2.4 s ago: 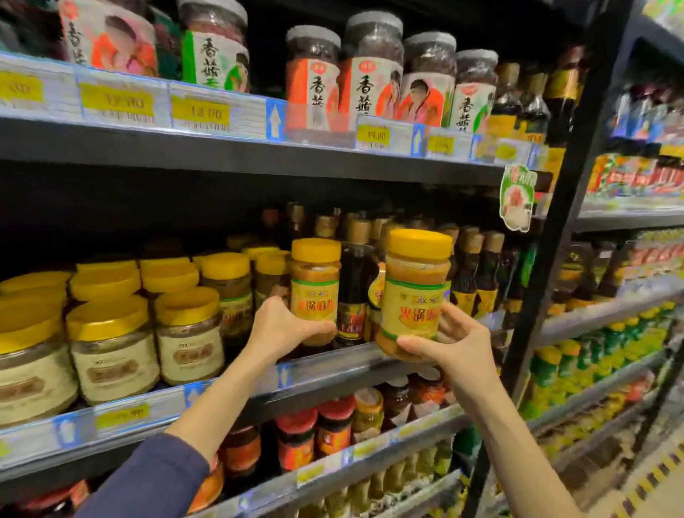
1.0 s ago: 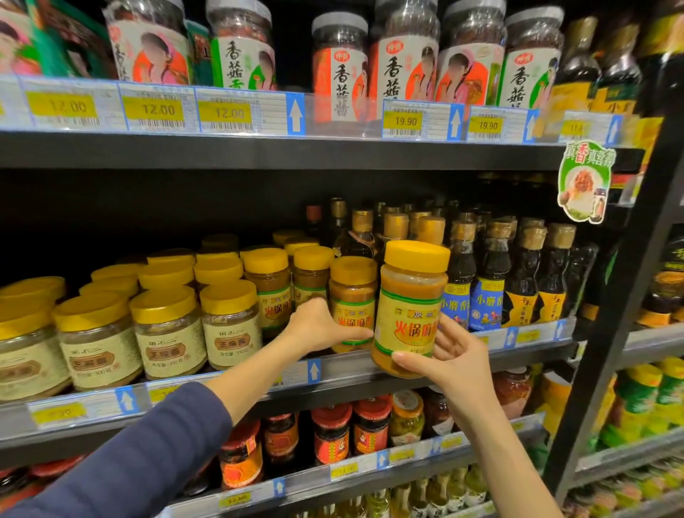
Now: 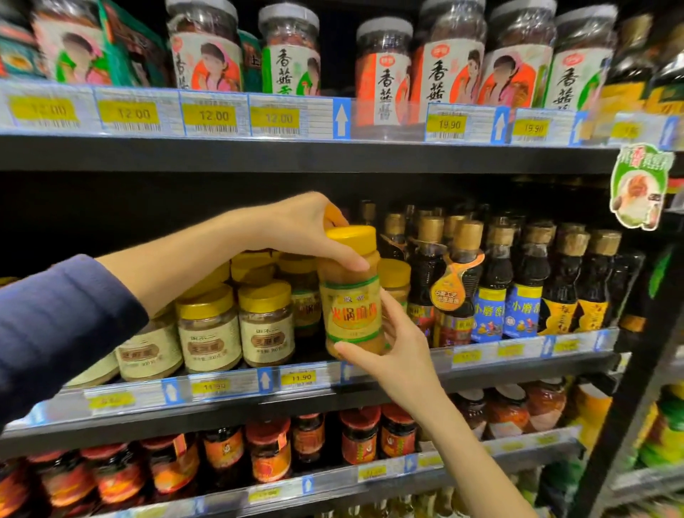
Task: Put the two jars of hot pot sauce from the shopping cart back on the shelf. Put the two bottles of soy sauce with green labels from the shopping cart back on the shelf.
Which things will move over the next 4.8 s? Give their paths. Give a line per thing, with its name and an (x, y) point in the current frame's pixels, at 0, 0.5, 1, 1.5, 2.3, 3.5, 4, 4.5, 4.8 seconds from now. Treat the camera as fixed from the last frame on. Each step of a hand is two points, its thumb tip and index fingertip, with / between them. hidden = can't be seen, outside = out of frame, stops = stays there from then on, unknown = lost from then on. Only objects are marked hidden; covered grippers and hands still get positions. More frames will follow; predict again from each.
hot pot sauce jar with yellow lid and yellow-green label: (352, 294) (325, 299) (330, 313) (331, 311) (312, 319) hidden hidden hidden hidden
left hand: (371, 261)/(354, 234) (346, 280)/(333, 245) (347, 297)/(334, 258) (344, 298)/(335, 252) (35, 508)/(72, 404) unknown
right hand: (333, 346)/(365, 283) (357, 396)/(366, 338) (361, 407)/(363, 339) (364, 407)/(364, 342) (320, 452)/(320, 374) unknown

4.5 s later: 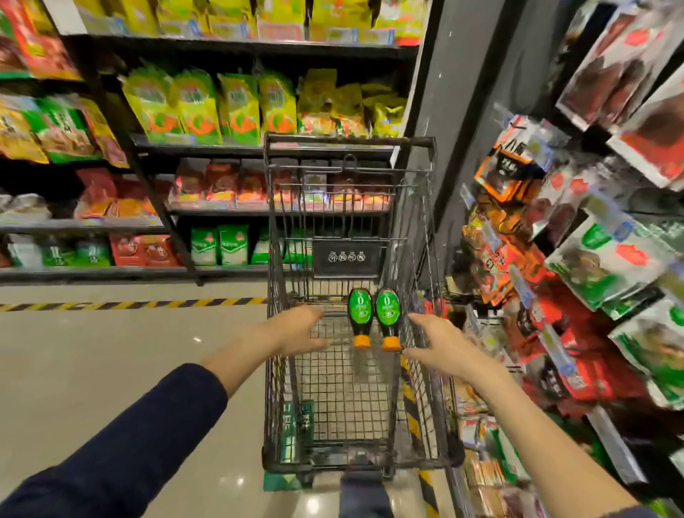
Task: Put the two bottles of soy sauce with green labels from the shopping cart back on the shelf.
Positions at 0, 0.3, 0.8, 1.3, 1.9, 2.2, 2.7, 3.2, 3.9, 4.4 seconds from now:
dark sauce bottle with green label and orange cap: (360, 314) (360, 314) (360, 314) (360, 316) (360, 315) (356, 308) (348, 285) (345, 242) outside hidden
dark sauce bottle with green label and orange cap: (388, 315) (388, 315) (388, 315) (388, 314) (388, 319) (383, 322) (380, 291) (396, 263) outside hidden
left hand: (331, 341)/(324, 307) (347, 307)/(337, 300) (368, 315)/(347, 325) (370, 331)/(357, 332) (367, 331)/(357, 330) (363, 323)/(356, 320) (356, 296)/(346, 297) (348, 259)/(337, 257) outside unknown
right hand: (403, 350)/(409, 309) (395, 307)/(399, 284) (381, 313)/(389, 310) (388, 325)/(393, 321) (380, 325)/(389, 324) (374, 321)/(387, 333) (372, 297)/(380, 299) (378, 268)/(385, 272) outside unknown

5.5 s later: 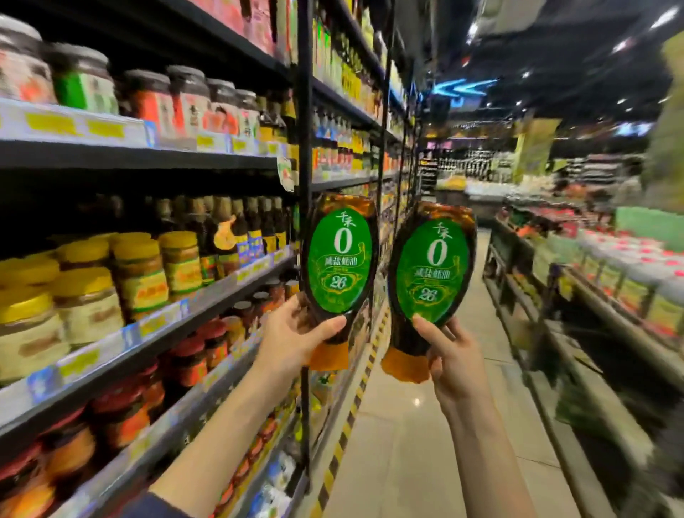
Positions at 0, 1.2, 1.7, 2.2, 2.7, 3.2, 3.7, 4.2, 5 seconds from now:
dark sauce bottle with green label and orange cap: (339, 272) (391, 223) (342, 214) (324, 220) (321, 219) (324, 215) (325, 215) (332, 210) (305, 225)
dark sauce bottle with green label and orange cap: (430, 281) (425, 229) (374, 210) (331, 207) (311, 221) (301, 227) (298, 228) (322, 214) (322, 214)
left hand: (341, 324)/(332, 295) (395, 241)/(387, 228) (349, 232)/(338, 221) (334, 235)/(319, 226) (331, 234)/(317, 225) (337, 229)/(317, 224) (335, 229)/(319, 222) (327, 230)/(319, 217) (307, 240)/(288, 236)
right hand: (408, 328)/(414, 304) (418, 244)/(418, 240) (365, 222)/(364, 216) (326, 222)/(326, 214) (316, 232)/(309, 225) (312, 236)/(303, 231) (311, 236)/(301, 233) (341, 205)/(333, 189) (310, 214)/(297, 200)

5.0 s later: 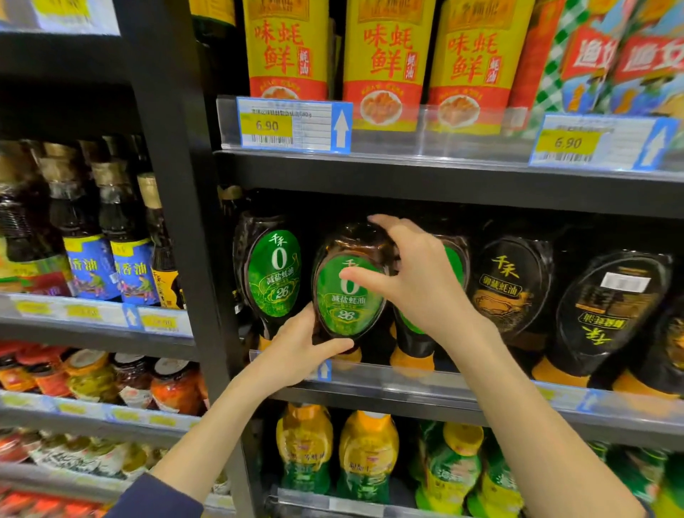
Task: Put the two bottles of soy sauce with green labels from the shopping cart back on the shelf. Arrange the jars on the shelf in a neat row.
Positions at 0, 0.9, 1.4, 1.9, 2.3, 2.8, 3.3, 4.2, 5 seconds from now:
left hand: (357, 338)/(343, 295) (352, 327)/(336, 311) (367, 328)/(293, 270) (363, 322)/(298, 271) (360, 320)/(298, 269) (356, 334)/(300, 274) (76, 483)/(112, 415) outside outside
right hand: (338, 270)/(365, 213) (349, 247)/(365, 200) (395, 344)/(470, 284) (396, 334)/(471, 273) (396, 330)/(465, 274) (397, 348)/(476, 291) (218, 491)/(265, 435) outside outside

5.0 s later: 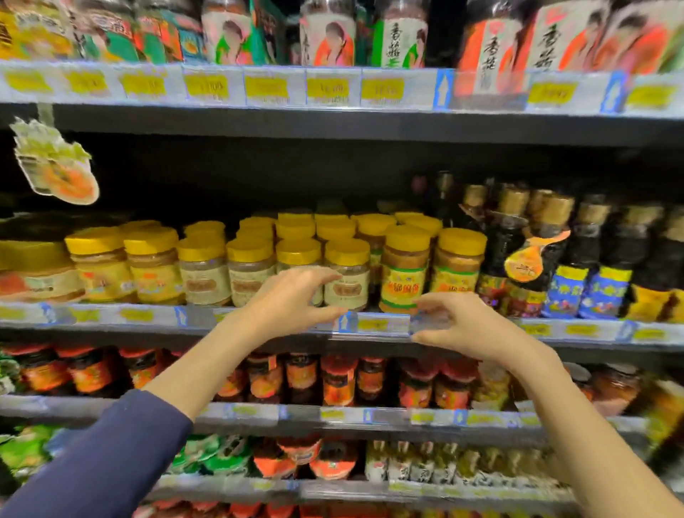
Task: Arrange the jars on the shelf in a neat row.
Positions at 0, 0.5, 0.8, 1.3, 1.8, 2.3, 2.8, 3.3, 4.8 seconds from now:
left hand: (349, 304)/(342, 266) (404, 276)/(402, 226) (414, 273)/(407, 224) (411, 260)/(403, 222) (409, 258)/(404, 218) (396, 272)/(399, 228) (374, 275)/(386, 232) (294, 322)/(294, 287) (201, 310)/(201, 279)
right hand: (407, 335)/(407, 296) (457, 286)/(459, 239) (455, 274)/(467, 232) (444, 266)/(451, 237) (446, 267)/(453, 232) (447, 274)/(465, 233) (419, 296)/(435, 254) (325, 341)/(339, 301) (235, 321)/(241, 275)

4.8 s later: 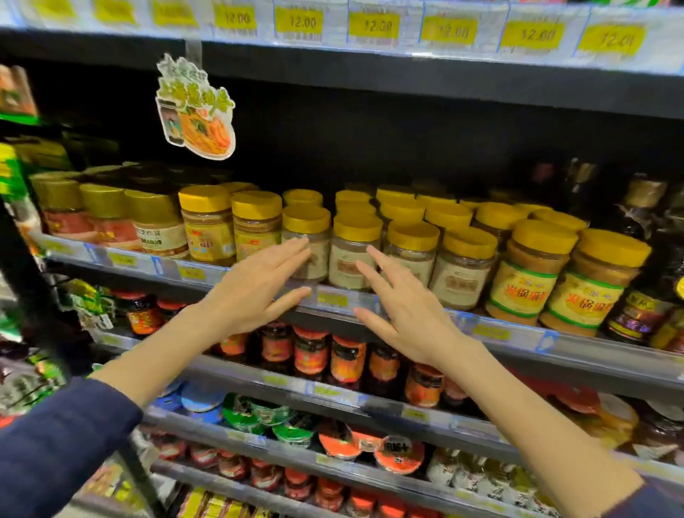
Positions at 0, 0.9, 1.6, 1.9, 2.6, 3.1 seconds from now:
left hand: (313, 288)/(307, 253) (288, 286)/(293, 247) (179, 265)/(192, 230) (179, 266)/(194, 228) (151, 255)/(170, 219) (92, 244)/(90, 184)
right hand: (352, 306)/(354, 256) (334, 281)/(367, 253) (233, 255)/(252, 224) (266, 252)/(263, 205) (252, 248)/(253, 202) (162, 246)/(148, 188)

